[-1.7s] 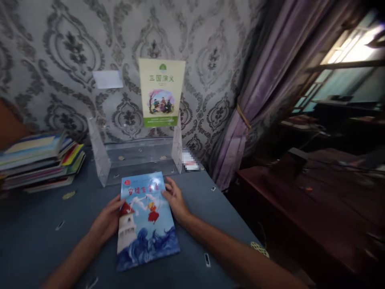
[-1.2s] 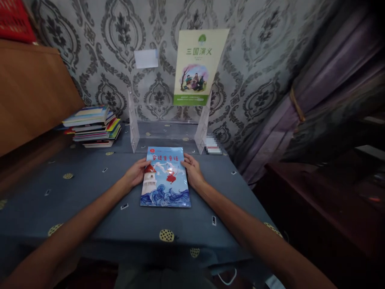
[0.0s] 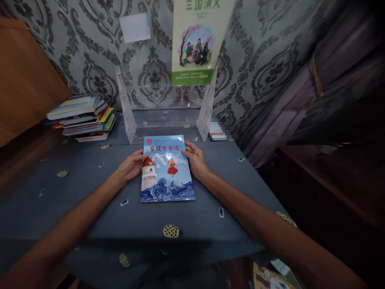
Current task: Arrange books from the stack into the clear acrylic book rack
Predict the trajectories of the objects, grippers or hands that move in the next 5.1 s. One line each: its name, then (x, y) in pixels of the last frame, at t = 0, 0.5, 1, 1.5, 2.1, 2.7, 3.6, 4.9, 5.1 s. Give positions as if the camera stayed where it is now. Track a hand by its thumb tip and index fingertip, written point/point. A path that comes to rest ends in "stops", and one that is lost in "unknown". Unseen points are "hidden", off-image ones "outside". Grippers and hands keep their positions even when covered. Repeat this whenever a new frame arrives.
light blue Andersen fairy tale book: (166, 166) (166, 167) (165, 166) (161, 176) (162, 176) (161, 179) (161, 179) (160, 175) (158, 176)
left hand: (149, 157)/(154, 149) (148, 158)/(154, 149) (148, 152)/(151, 148) (151, 152)/(150, 149) (149, 156)/(147, 148) (148, 158)/(150, 151) (147, 158)/(149, 151) (178, 213)/(184, 199) (178, 214)/(185, 199)
right hand: (181, 151)/(182, 143) (181, 151)/(182, 143) (179, 149)/(181, 147) (179, 149)/(181, 144) (181, 148)/(179, 143) (182, 153)/(177, 147) (181, 153)/(177, 148) (179, 154)/(172, 150) (180, 154)/(173, 150)

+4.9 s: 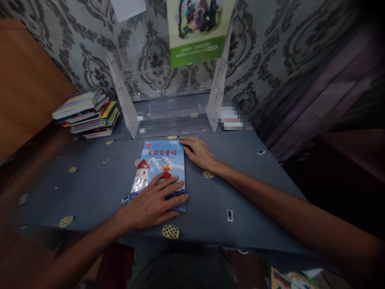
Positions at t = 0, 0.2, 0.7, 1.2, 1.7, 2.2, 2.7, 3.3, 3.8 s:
light blue Andersen fairy tale book: (161, 171) (159, 172) (160, 171) (149, 169) (145, 168) (146, 169) (147, 169) (147, 169) (146, 173)
left hand: (178, 213)/(186, 198) (178, 214)/(186, 198) (178, 214)/(186, 197) (162, 213)/(155, 206) (178, 187)/(172, 166) (174, 181)/(180, 169) (155, 173)/(159, 165) (120, 163)/(128, 158) (122, 171)/(124, 172)
right hand: (183, 147)/(176, 143) (184, 147)/(176, 143) (186, 145)/(177, 142) (184, 148)/(177, 147) (173, 148)/(165, 144) (173, 151)/(166, 148) (181, 167)/(173, 168) (123, 206)/(113, 202) (142, 200)/(129, 199)

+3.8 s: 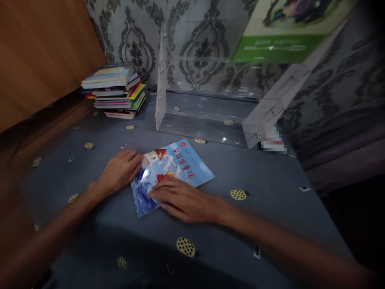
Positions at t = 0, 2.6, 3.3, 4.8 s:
light blue Andersen fairy tale book: (168, 173) (216, 149) (221, 134) hidden
left hand: (141, 163)/(142, 164) (193, 123)/(188, 123) (198, 136)/(203, 128) unknown
right hand: (162, 204)/(147, 198) (260, 143)/(238, 140) (251, 128)/(254, 129) unknown

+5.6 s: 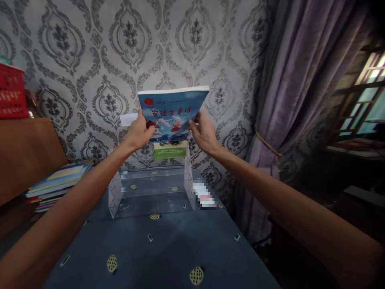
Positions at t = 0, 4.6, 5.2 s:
light blue Andersen fairy tale book: (171, 119) (170, 133) (178, 130)
left hand: (152, 127)/(150, 116) (146, 128)/(145, 126) (82, 181)/(69, 172)

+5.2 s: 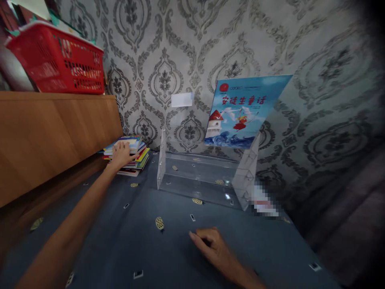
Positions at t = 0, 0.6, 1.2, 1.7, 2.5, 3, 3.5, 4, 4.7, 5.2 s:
blue book with cartoon fish cover: (125, 145) (124, 147) (125, 148) (126, 160) (151, 227) (160, 252) (161, 261) (162, 259) (149, 277) (147, 275)
left hand: (137, 152)/(128, 143) (125, 155)/(124, 149) (128, 155)/(123, 156) (136, 172)/(132, 173) (136, 192)/(136, 186) (155, 204)/(159, 202) (150, 193)/(154, 190) (148, 203)/(152, 202) (151, 232)/(157, 220) (151, 231)/(156, 221)
right hand: (187, 229)/(207, 245) (191, 225)/(204, 250) (191, 227)/(205, 250) (150, 178)/(146, 182) (168, 219)/(171, 221) (190, 261)/(208, 269) (137, 253)/(134, 230) (159, 218)/(160, 205) (162, 225)/(155, 213) (166, 232)/(160, 216)

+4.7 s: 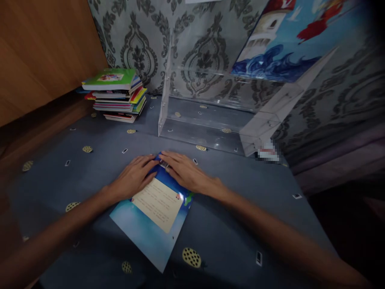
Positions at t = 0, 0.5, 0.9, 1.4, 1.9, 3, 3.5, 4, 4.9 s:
blue book with cartoon fish cover: (156, 207) (154, 205) (155, 206) (148, 182) (147, 178) (146, 187) (142, 211) (144, 174) (154, 189)
left hand: (155, 173)/(160, 164) (155, 172)/(159, 164) (155, 172)/(159, 165) (136, 164)/(141, 159) (139, 166)/(145, 160) (155, 243)/(164, 201) (127, 246)/(157, 236) (114, 183)/(119, 165) (169, 159)/(169, 156)
right hand: (166, 167)/(158, 157) (170, 173)/(163, 160) (176, 206)/(172, 185) (160, 169)/(152, 159) (160, 170)/(157, 153) (168, 235)/(160, 216) (165, 263)/(155, 222) (176, 190)/(168, 189) (169, 200)/(171, 205)

